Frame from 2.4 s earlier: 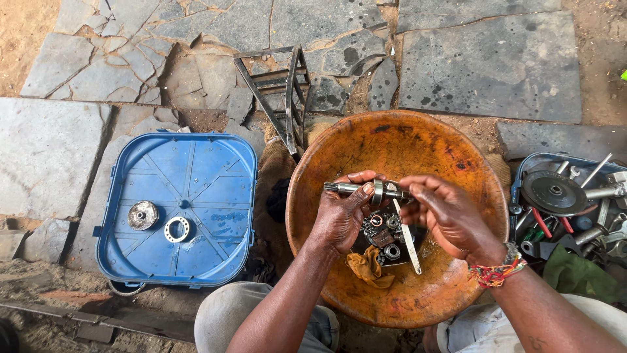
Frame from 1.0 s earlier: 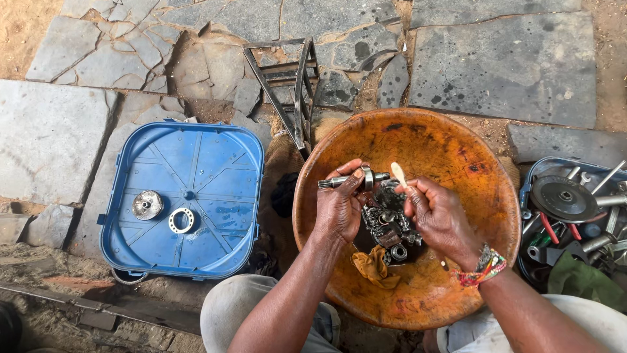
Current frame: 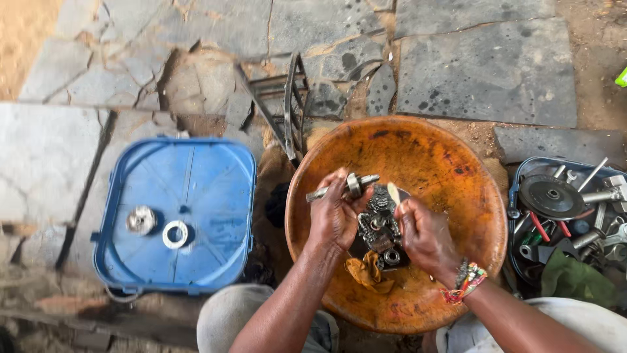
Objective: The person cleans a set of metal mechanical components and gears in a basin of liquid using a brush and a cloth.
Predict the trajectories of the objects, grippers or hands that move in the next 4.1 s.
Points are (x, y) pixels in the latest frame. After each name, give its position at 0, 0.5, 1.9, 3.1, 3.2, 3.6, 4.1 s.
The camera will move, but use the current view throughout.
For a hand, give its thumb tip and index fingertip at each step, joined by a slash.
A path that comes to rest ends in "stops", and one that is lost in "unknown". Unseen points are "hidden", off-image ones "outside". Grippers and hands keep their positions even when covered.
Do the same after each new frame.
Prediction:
steel shaft with bearing: (345, 187) (351, 191) (345, 191) (335, 197) (335, 195) (344, 188) (346, 184)
white toothbrush: (405, 214) (402, 212) (405, 239) (400, 215) (395, 223) (412, 210) (391, 203)
left hand: (341, 178)/(344, 176) (351, 179)/(354, 178) (343, 177)/(347, 183) (327, 171)/(339, 181) (326, 165)/(339, 181) (332, 168)/(346, 171) (348, 177)/(344, 177)
right hand: (405, 213)/(398, 224) (403, 210)/(400, 217) (400, 218)/(392, 224) (406, 216)/(405, 227) (396, 225)/(401, 235) (418, 215)/(420, 211) (393, 209)/(382, 176)

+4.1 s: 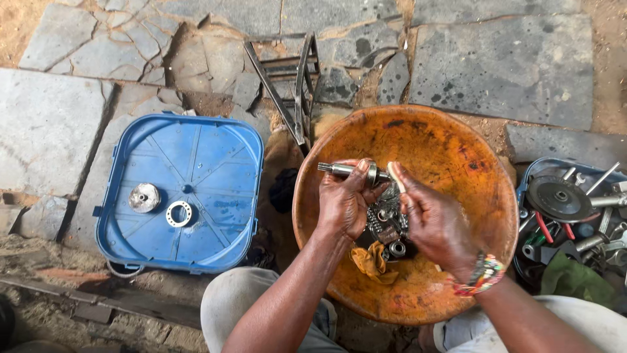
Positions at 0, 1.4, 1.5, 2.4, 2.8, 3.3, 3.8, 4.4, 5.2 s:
steel shaft with bearing: (360, 173) (350, 184) (347, 178) (355, 180) (346, 183) (356, 181) (346, 185) (348, 177) (337, 178)
white toothbrush: (406, 194) (402, 206) (411, 204) (398, 196) (404, 198) (408, 193) (394, 206) (400, 225) (400, 225)
left hand: (362, 165)/(357, 165) (350, 166)/(354, 177) (347, 165)/(358, 170) (356, 165)/(366, 176) (340, 168)/(356, 185) (354, 163)/(367, 174) (336, 156)/(348, 180) (350, 165)/(353, 163) (342, 163)/(344, 161)
right hand: (406, 201)/(398, 166) (411, 221)/(397, 196) (416, 210)/(407, 192) (401, 198)/(390, 177) (408, 212)/(401, 183) (417, 206)/(404, 174) (399, 214)/(388, 193) (418, 202)/(413, 195) (405, 195)/(398, 183)

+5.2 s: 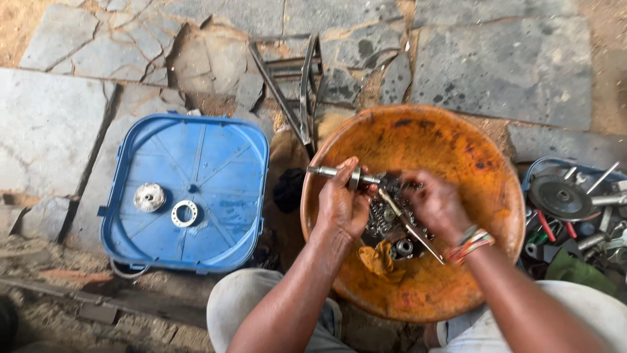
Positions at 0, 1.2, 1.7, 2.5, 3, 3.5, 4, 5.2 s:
steel shaft with bearing: (346, 176) (351, 177) (348, 181) (344, 179) (343, 175) (357, 169) (366, 165) (375, 171)
left hand: (351, 162)/(353, 160) (355, 164)/(358, 162) (352, 171)/(352, 171) (348, 168)/(350, 167) (348, 163)/(349, 164) (360, 161)/(363, 156) (368, 159)/(370, 150) (377, 164)/(382, 156)
right hand: (412, 194)/(405, 183) (405, 190)/(402, 179) (427, 182)/(425, 172) (417, 178)/(414, 171) (431, 180)/(438, 170) (426, 179)/(418, 165) (417, 186)/(415, 170) (418, 185)/(414, 168)

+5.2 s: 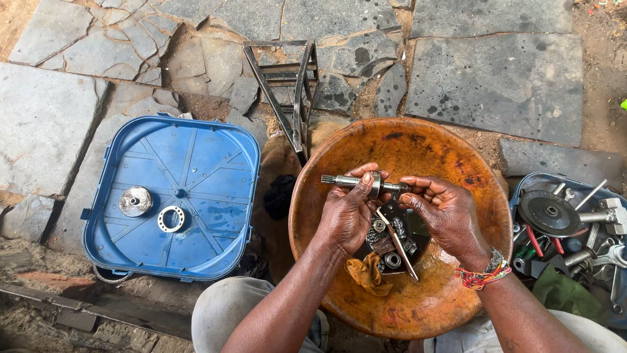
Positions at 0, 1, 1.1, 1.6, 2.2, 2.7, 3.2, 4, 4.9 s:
right hand: (407, 199)/(403, 182) (416, 194)/(407, 190) (414, 202)/(410, 192) (410, 197)/(407, 200) (412, 202)/(409, 194) stops

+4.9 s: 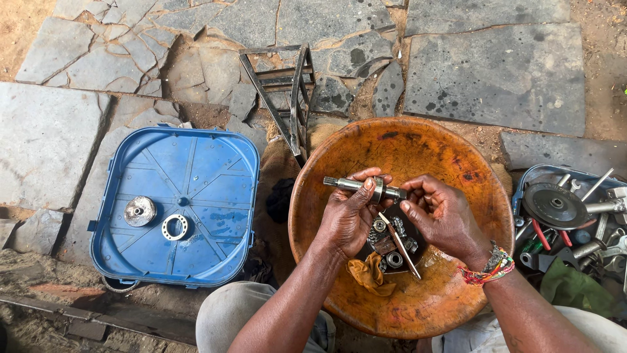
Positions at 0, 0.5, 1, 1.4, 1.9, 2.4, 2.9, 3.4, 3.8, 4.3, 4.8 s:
small dark metal nut: (403, 194) (403, 195) (402, 194) (403, 194) (403, 194) (402, 195) (400, 194) (400, 197) (397, 196) (391, 203) hidden
right hand: (404, 207)/(402, 191) (405, 201)/(400, 188) (404, 203)/(402, 191) (405, 201)/(403, 186) (409, 200)/(404, 198) (409, 197)/(403, 190) (403, 204)/(401, 192) (404, 202)/(403, 198) (401, 204)/(402, 203) (395, 213)/(395, 217) (391, 219)/(386, 222)

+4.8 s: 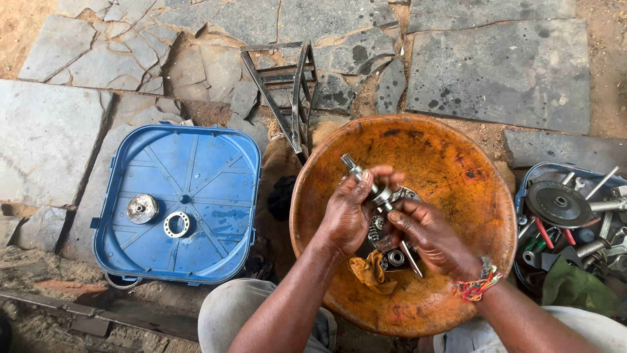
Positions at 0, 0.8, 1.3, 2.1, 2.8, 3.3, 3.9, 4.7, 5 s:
steel shaft with bearing: (370, 183) (384, 187) (266, 163) (142, 235) (151, 225) (145, 213) (137, 211) (167, 216) (167, 216)
white toothbrush: (406, 249) (406, 249) (406, 249) (406, 249) (406, 249) (406, 249) (406, 249) (411, 233) (409, 236)
left hand: (366, 175)/(384, 172) (380, 189)/(379, 178) (273, 152)/(280, 152) (137, 235)/(135, 237) (168, 215)/(138, 224) (154, 218)/(140, 208) (163, 214)/(129, 209) (370, 218)/(372, 197) (357, 217)/(370, 199)
right hand: (392, 216)/(387, 220) (417, 200)/(422, 177) (445, 199)/(458, 186) (420, 208)/(427, 195) (423, 215)/(426, 203) (423, 220)/(425, 204) (410, 219)/(410, 203) (412, 233)/(411, 221) (409, 240)/(409, 221)

